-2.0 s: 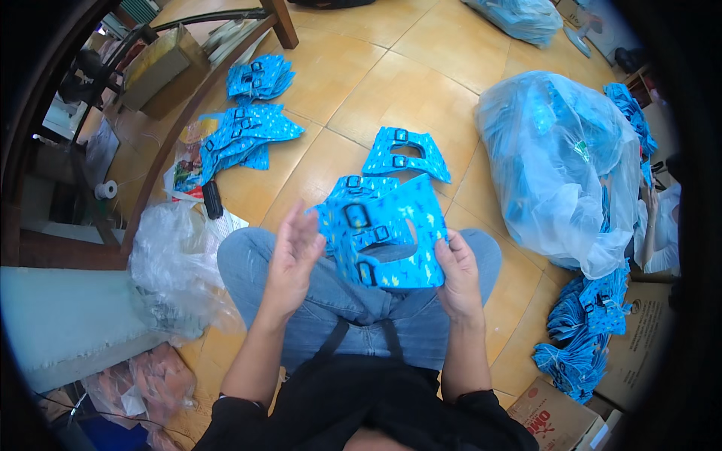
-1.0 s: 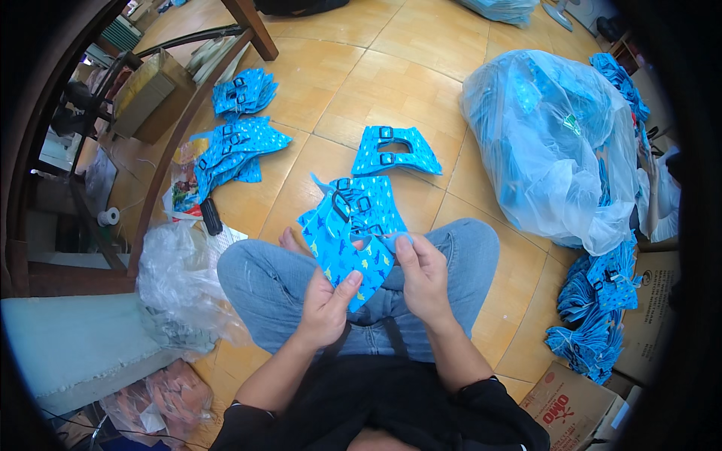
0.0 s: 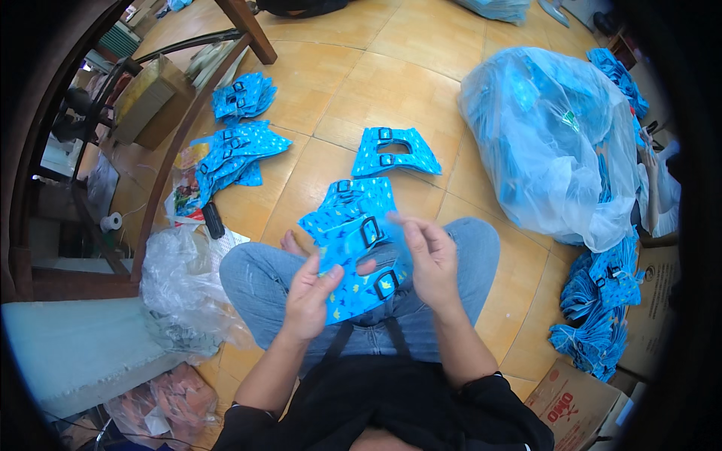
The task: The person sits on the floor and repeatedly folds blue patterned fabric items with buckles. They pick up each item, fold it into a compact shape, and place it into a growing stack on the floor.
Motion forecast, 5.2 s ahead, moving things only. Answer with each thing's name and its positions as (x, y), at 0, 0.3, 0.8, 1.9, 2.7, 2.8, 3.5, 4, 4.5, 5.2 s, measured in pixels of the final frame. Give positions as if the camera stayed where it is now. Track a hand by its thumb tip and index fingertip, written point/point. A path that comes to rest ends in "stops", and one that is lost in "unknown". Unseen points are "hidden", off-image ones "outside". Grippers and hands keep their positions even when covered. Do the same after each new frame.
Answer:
blue patterned fabric piece with buckles: (363, 266) (343, 249) (343, 248) (353, 221) (360, 208) (362, 206) (423, 168) (397, 150) (392, 150) (403, 149)
blue patterned fabric piece with buckles: (357, 206) (357, 206) (357, 206) (357, 206) (357, 206) (357, 206) (357, 206) (357, 206) (357, 206) (361, 228)
left hand: (339, 270)/(351, 237) (302, 259)/(307, 226) (305, 257)/(307, 246) (271, 245)/(295, 235) (300, 255)/(296, 221) (302, 255)/(294, 220) (312, 256)/(309, 235) (306, 254)/(305, 239) (314, 231)/(300, 221) (304, 222)/(299, 209)
right hand: (409, 228)/(399, 214) (407, 240)/(402, 220) (418, 235)/(418, 230) (443, 226)/(415, 214) (436, 222)/(436, 201) (437, 221)/(435, 201) (485, 185)/(481, 171) (435, 149)/(434, 145) (408, 176)/(408, 154) (388, 192)/(396, 166)

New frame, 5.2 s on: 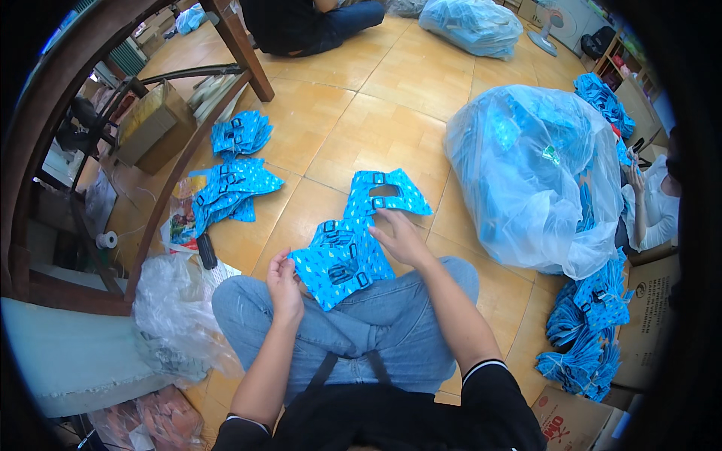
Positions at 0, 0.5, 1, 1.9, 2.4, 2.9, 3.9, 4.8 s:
blue patterned fabric piece with buckles: (341, 268) (343, 236) (348, 320) (340, 274) (335, 259) (336, 230) (329, 230) (330, 235)
left hand: (293, 259)/(288, 247) (286, 275)/(294, 250) (345, 347)/(354, 325) (305, 283)/(307, 273) (292, 274)/(290, 249) (275, 268)/(270, 243) (277, 288)/(272, 246) (280, 290)/(271, 249)
right hand: (373, 233)/(381, 209) (386, 262)/(397, 252) (372, 310)/(382, 270) (371, 274)/(365, 268) (386, 258)/(383, 248) (400, 256)/(389, 246) stops

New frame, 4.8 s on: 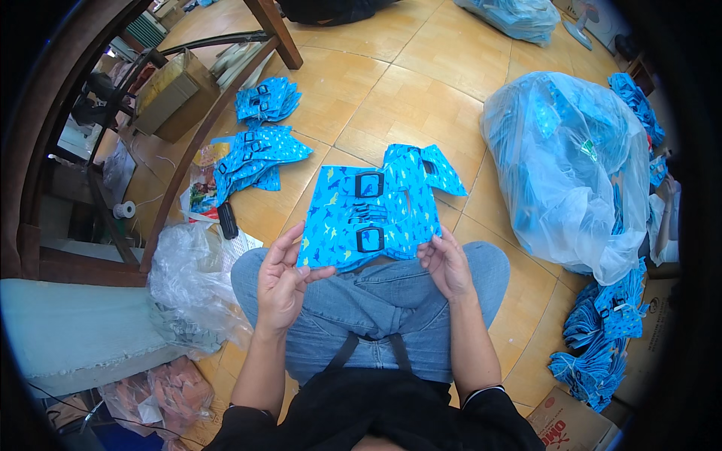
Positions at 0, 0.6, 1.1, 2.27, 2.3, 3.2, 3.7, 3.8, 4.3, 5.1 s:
blue patterned fabric piece with buckles: (371, 212) (368, 212) (371, 232) (351, 256) (351, 258) (355, 256) (360, 280) (361, 280) (369, 303) (370, 241)
left hand: (307, 267)/(299, 222) (304, 266)/(298, 222) (352, 294)/(356, 254) (353, 300)/(365, 272) (354, 300)/(366, 273) (345, 302)/(329, 232) (360, 299)/(363, 256) (361, 298)/(364, 256) (357, 288)/(377, 272) (306, 256)/(310, 237)
right hand: (437, 236)/(424, 227) (438, 238)/(425, 228) (445, 238)/(432, 232) (377, 280)/(385, 259) (379, 277)/(385, 261) (373, 284)/(388, 246) (364, 286)/(380, 242) (365, 284)/(380, 242) (400, 257)/(386, 257) (430, 254)/(428, 240)

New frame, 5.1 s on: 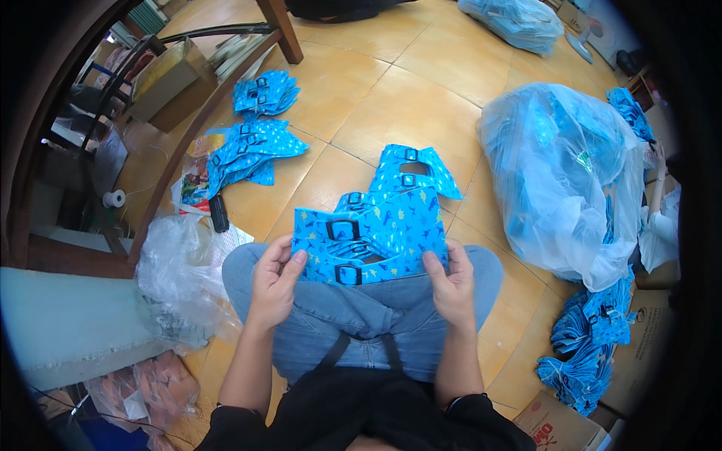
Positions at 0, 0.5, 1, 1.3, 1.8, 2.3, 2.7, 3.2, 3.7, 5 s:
blue patterned fabric piece with buckles: (368, 240) (375, 220) (413, 173) (408, 169) (406, 162) (413, 164) stops
blue patterned fabric piece with buckles: (364, 213) (364, 213) (364, 213) (364, 213) (364, 213) (364, 213) (366, 228) (364, 236) (375, 231) (375, 224)
left hand: (302, 253)/(307, 234) (306, 248)/(304, 224) (305, 262)/(342, 236) outside/(486, 441) outside/(559, 418) unknown
right hand: (427, 255)/(425, 241) (434, 234)/(436, 214) (446, 182)/(457, 169) (421, 192)/(423, 171) (419, 179)/(422, 160) (369, 238)/(371, 214) (375, 255)/(375, 239) (389, 278)/(396, 245) (446, 257)/(435, 248) (453, 249)/(441, 242)

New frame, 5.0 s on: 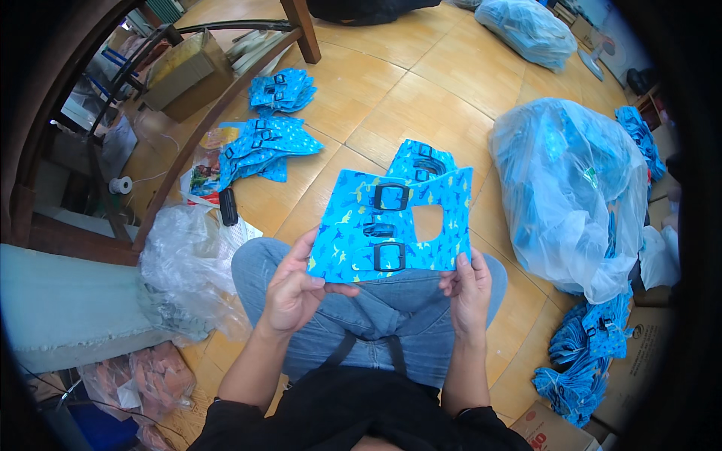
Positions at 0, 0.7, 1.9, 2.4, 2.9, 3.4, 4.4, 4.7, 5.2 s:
blue patterned fabric piece with buckles: (391, 225) (385, 263) (372, 282) (381, 302) (365, 259) (366, 275) (395, 235) (408, 224) (408, 209)
left hand: (318, 280)/(331, 225) (334, 277)/(341, 235) (365, 282)/(378, 261) (365, 292)/(382, 275) (374, 285)/(381, 255) (372, 296)/(382, 272) (336, 257)/(325, 224) (329, 235)/(336, 222) (297, 227)/(311, 222)
right hand: (464, 254)/(452, 247) (434, 261)/(468, 223) (381, 282)/(396, 250) (409, 270)/(400, 264) (393, 276)/(402, 250) (426, 266)/(409, 254) (454, 253)/(457, 245) (464, 259)/(461, 233) (485, 244)/(471, 234)

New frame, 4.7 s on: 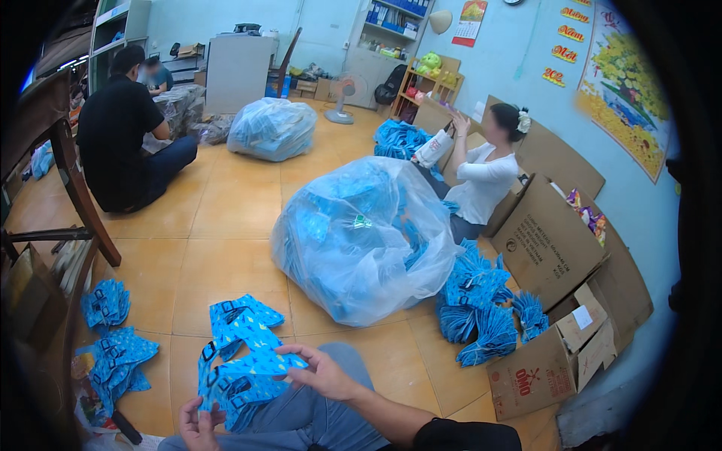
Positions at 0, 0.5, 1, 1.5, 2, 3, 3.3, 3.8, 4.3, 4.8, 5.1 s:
blue patterned fabric piece with buckles: (243, 372) (232, 364) (237, 369) (247, 307) (236, 317) stops
blue patterned fabric piece with buckles: (222, 388) (222, 388) (222, 388) (222, 388) (222, 388) (217, 393) (210, 408) (207, 404) (193, 356) (185, 350) (185, 351)
left hand: (202, 411)/(201, 400) (176, 417)/(183, 409) (182, 415)/(195, 402) (222, 413)/(220, 401) (239, 420)/(240, 408) (222, 425)/(212, 412) (223, 426)/(206, 410) (204, 425)/(190, 407) (189, 369)/(183, 358) (194, 373)/(191, 366) (194, 374)/(190, 366)
right hand: (291, 368)/(278, 353) (292, 351)/(281, 350) (307, 344)/(296, 347) (286, 308)/(282, 298) (284, 308)/(292, 298) (253, 363)/(255, 334) (264, 375)/(267, 342) (277, 384)/(267, 380) (257, 333)/(257, 336) stops

